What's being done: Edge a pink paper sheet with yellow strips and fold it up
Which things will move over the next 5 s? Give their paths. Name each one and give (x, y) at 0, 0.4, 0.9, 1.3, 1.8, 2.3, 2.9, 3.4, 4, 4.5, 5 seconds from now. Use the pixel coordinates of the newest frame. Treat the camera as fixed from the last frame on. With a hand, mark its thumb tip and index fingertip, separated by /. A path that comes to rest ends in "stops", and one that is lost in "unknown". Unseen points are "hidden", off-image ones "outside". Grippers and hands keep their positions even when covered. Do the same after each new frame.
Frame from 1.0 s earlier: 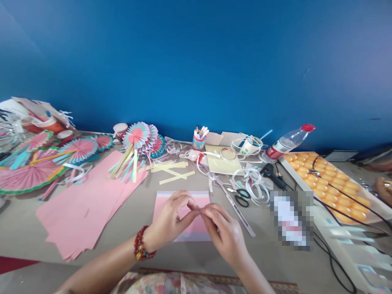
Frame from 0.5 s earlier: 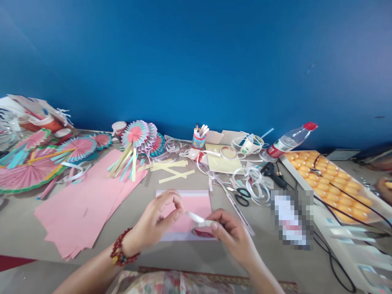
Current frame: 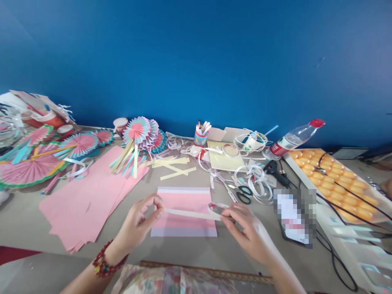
roll of white double-sided tape: (219, 209) (225, 211) (227, 214) (229, 222) (225, 220) stops
left hand: (162, 207)/(159, 213) (160, 215)/(159, 220) (160, 215)/(158, 221) (154, 219)/(152, 226) (152, 223)/(152, 229) (152, 224)/(152, 229) (152, 223)/(152, 228) (151, 224)/(152, 228) (151, 224)/(152, 228) (151, 223)/(152, 227) (148, 223)/(151, 222)
right hand: (225, 218)/(222, 221) (225, 220)/(220, 218) (223, 222)/(218, 221) (215, 225)/(213, 227) (213, 227)/(210, 230) (212, 227)/(208, 228) (212, 227)/(208, 229) (211, 227)/(209, 229) (211, 227)/(208, 229) stops

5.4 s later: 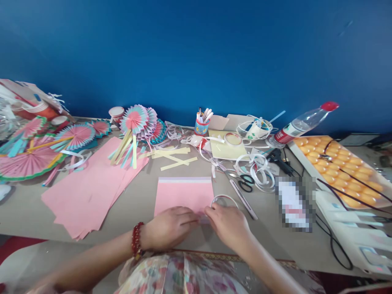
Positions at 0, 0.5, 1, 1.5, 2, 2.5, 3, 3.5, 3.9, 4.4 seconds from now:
roll of white double-sided tape: (225, 205) (226, 207) (230, 205) (232, 205) (232, 206) (234, 208) (234, 207) (237, 213) (237, 214) (238, 215)
left hand: (189, 231)/(204, 227) (194, 258)/(210, 224) (194, 258)/(209, 226) (199, 257)/(207, 227) (204, 260)/(208, 228) (206, 258)/(208, 229) (206, 258)/(210, 225) (205, 260)/(211, 224) stops
right hand: (212, 214)/(209, 216) (215, 216)/(212, 216) (222, 215)/(220, 216) (224, 216)/(217, 214) (223, 215)/(218, 213) (225, 217)/(221, 214) (225, 217)/(219, 216) (226, 222)/(219, 218) stops

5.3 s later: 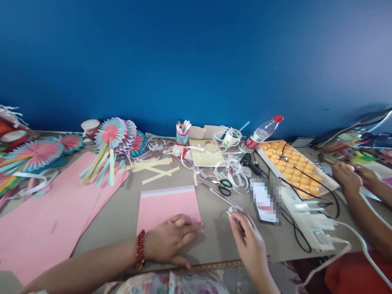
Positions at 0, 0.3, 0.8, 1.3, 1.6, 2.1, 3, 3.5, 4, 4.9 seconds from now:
pink paper sheet with lavender edges: (169, 214) (169, 214) (170, 214) (171, 212) (185, 210) (179, 209) (177, 209) (179, 210) (170, 211) (172, 212)
roll of white double-sided tape: (237, 219) (233, 213) (224, 173) (226, 179) stops
silver craft knife: (226, 199) (226, 199) (226, 199) (226, 199) (226, 199) (226, 199) (226, 199) (239, 202) (234, 201) (234, 201)
left hand: (191, 270)/(202, 235) (191, 268)/(205, 233) (174, 215)/(183, 207) (145, 259)/(159, 229) (142, 250)/(153, 227) (155, 253)/(166, 226) (155, 253)/(166, 227) (157, 224)/(164, 200) (157, 227)/(161, 196) (132, 187)/(135, 187)
right hand: (232, 222)/(229, 216) (231, 214)/(234, 197) (224, 181)/(218, 174) (205, 243)/(194, 231) (217, 234)/(206, 226) (211, 229)/(209, 231) (211, 222)/(204, 211) (191, 201)/(183, 191) (172, 212)/(168, 190) (175, 200)/(172, 187)

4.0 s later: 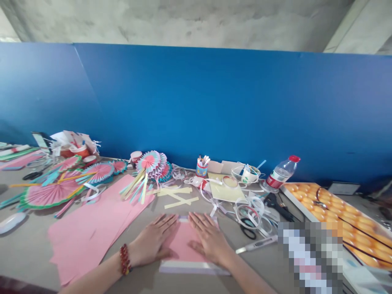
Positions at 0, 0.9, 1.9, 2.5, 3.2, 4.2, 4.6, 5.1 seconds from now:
pink paper sheet with lavender edges: (187, 244) (189, 248) (193, 212) (197, 216) (193, 223) (182, 194) (178, 207) (197, 214)
white tape backing strip: hidden hidden hidden hidden hidden (235, 182) (249, 189) hidden
left hand: (174, 256)/(181, 221) (158, 207)/(159, 208) (192, 188)/(190, 195) (193, 195)/(190, 203) (190, 199)/(191, 206) (160, 174)/(161, 182) (172, 179)/(171, 186) (186, 192)/(184, 196)
right hand: (191, 242)/(188, 216) (194, 231)/(191, 215) (203, 197)/(194, 184) (202, 195)/(198, 195) (200, 196)/(196, 200) (250, 181)/(250, 184) (256, 189)/(256, 187) (209, 203)/(201, 179)

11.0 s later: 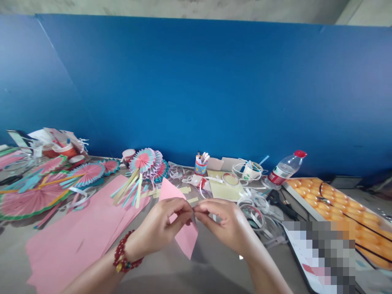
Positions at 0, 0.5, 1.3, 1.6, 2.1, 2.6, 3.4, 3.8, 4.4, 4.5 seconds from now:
pink paper sheet with lavender edges: (179, 218) (179, 218) (178, 219) (178, 220) (177, 220) (178, 220) (178, 221) (178, 221) (183, 213) (186, 212)
left hand: (191, 212)/(192, 221) (191, 213)/(192, 223) (190, 215)/(192, 223) (190, 215)/(192, 224) (189, 215)/(190, 225) (190, 217)/(191, 227) (191, 216)/(191, 227) (190, 217)/(191, 226) (185, 213)/(185, 221) (181, 208)/(181, 218)
right hand: (198, 212)/(195, 220) (201, 214)/(194, 220) (203, 215)/(199, 222) (201, 216)/(200, 224) (198, 220)/(195, 224) (201, 217)/(198, 223) (200, 218)/(198, 223) (202, 218)/(200, 224) (202, 212)/(202, 216) (206, 207)/(207, 210)

